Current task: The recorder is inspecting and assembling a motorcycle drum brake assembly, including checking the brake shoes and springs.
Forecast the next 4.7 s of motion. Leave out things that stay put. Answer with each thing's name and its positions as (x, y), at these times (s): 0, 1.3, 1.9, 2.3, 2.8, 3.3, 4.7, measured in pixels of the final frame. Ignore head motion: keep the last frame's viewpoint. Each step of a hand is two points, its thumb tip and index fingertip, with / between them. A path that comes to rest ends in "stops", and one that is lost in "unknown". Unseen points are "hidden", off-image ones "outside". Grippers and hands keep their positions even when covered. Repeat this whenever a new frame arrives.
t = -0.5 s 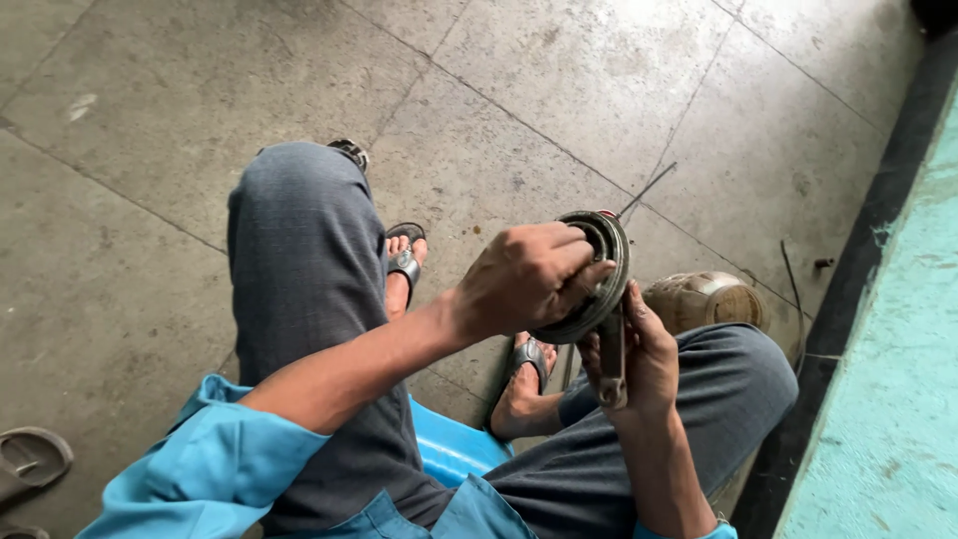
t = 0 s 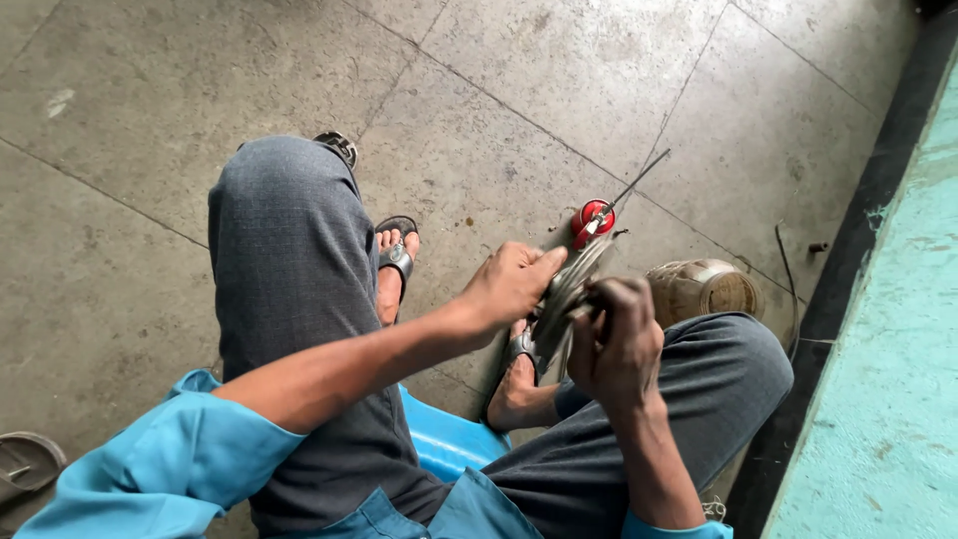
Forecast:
round metal drum brake assembly with lever arm: (572, 295) (578, 309) (574, 270) (563, 296) (584, 301) (557, 284) (569, 291)
left hand: (565, 243)/(546, 294) (590, 256)/(566, 305) (611, 275)/(558, 281) (603, 335)/(580, 302) (578, 264)/(571, 308) (597, 301)/(564, 292) (566, 248)/(537, 290)
right hand: (593, 295)/(608, 284) (595, 332)/(621, 304) (647, 287)/(610, 285) (622, 291)/(598, 303) (575, 325)/(603, 296) (607, 293)/(586, 303) (596, 297)/(606, 286)

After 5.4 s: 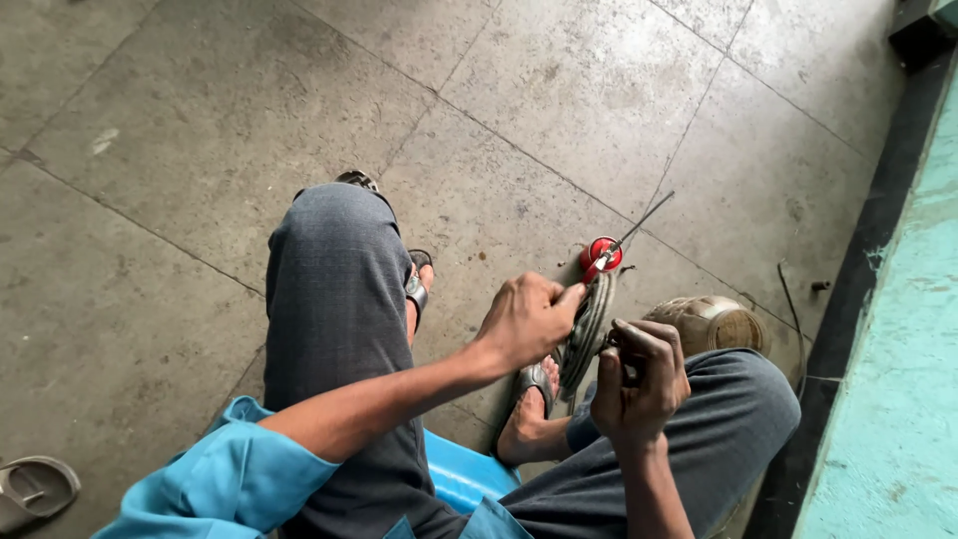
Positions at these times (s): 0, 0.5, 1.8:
round metal drum brake assembly with lever arm: (585, 329) (562, 320) (583, 333)
left hand: (579, 284)/(552, 328) (616, 325)/(575, 321) (560, 320)/(538, 330)
right hand: (618, 337)/(629, 319) (623, 335)/(609, 338) (599, 337)/(613, 318)

